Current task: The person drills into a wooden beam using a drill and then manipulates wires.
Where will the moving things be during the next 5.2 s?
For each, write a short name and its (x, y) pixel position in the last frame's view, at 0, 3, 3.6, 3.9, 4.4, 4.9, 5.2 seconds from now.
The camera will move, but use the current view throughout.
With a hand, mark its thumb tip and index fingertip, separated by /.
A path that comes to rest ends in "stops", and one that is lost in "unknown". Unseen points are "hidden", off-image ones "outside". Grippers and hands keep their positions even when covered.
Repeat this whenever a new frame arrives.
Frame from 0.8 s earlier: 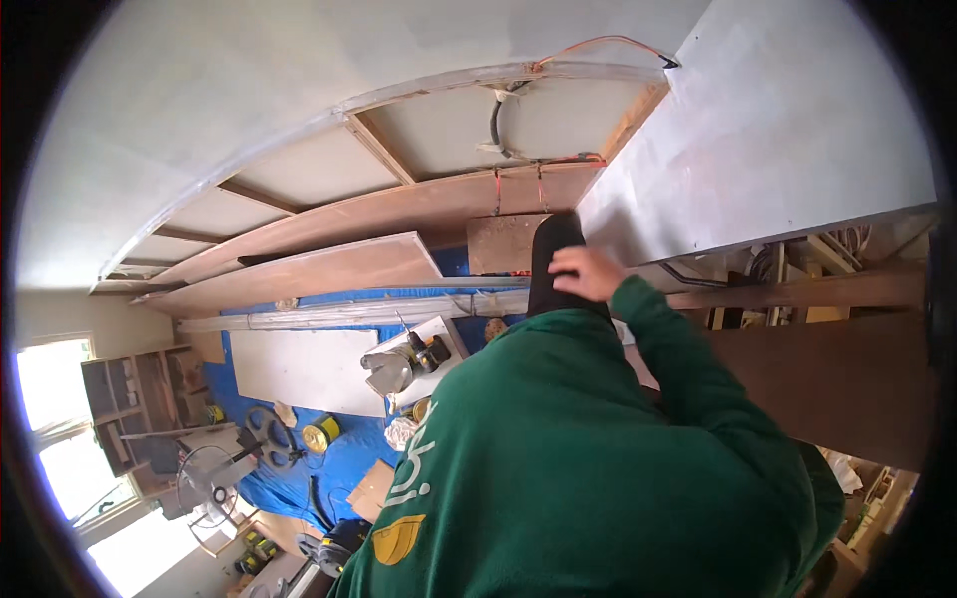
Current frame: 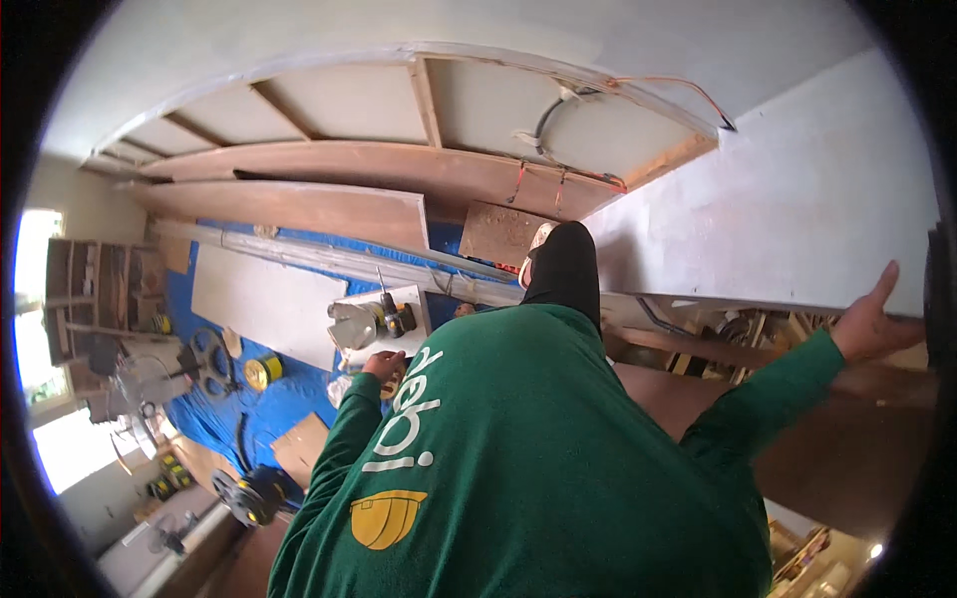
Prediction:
left hand: (403, 353)/(399, 358) (410, 358)/(405, 364) (403, 353)/(398, 359) (402, 351)/(396, 357) (402, 351)/(394, 354) (423, 262)/(415, 264) (445, 227)/(437, 226)

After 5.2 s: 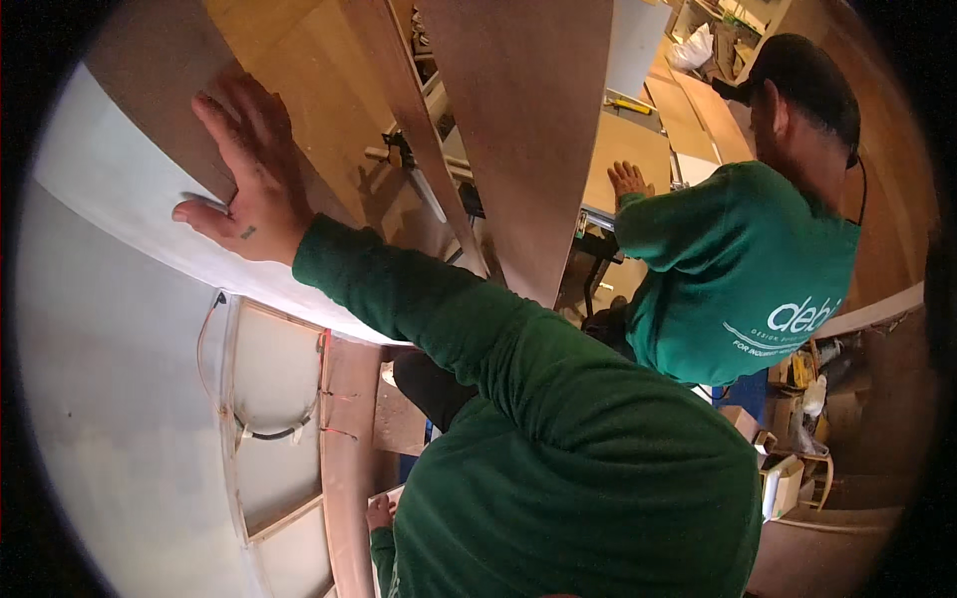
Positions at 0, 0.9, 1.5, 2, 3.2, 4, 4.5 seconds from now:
black and yellow cordless drill: (478, 509) (478, 509) (478, 509) (478, 509) (479, 498) (452, 587) (533, 596)
left hand: (383, 494)/(386, 496) (405, 484)/(409, 484) (500, 503)/(508, 498) (526, 509)/(534, 508) (482, 487)/(496, 505) (450, 581)/(471, 589) outside/(541, 593)
right hand: (184, 222)/(205, 101) (174, 225)/(199, 109) (161, 184)/(186, 79) (167, 545)/(146, 539) (260, 586)/outside outside outside

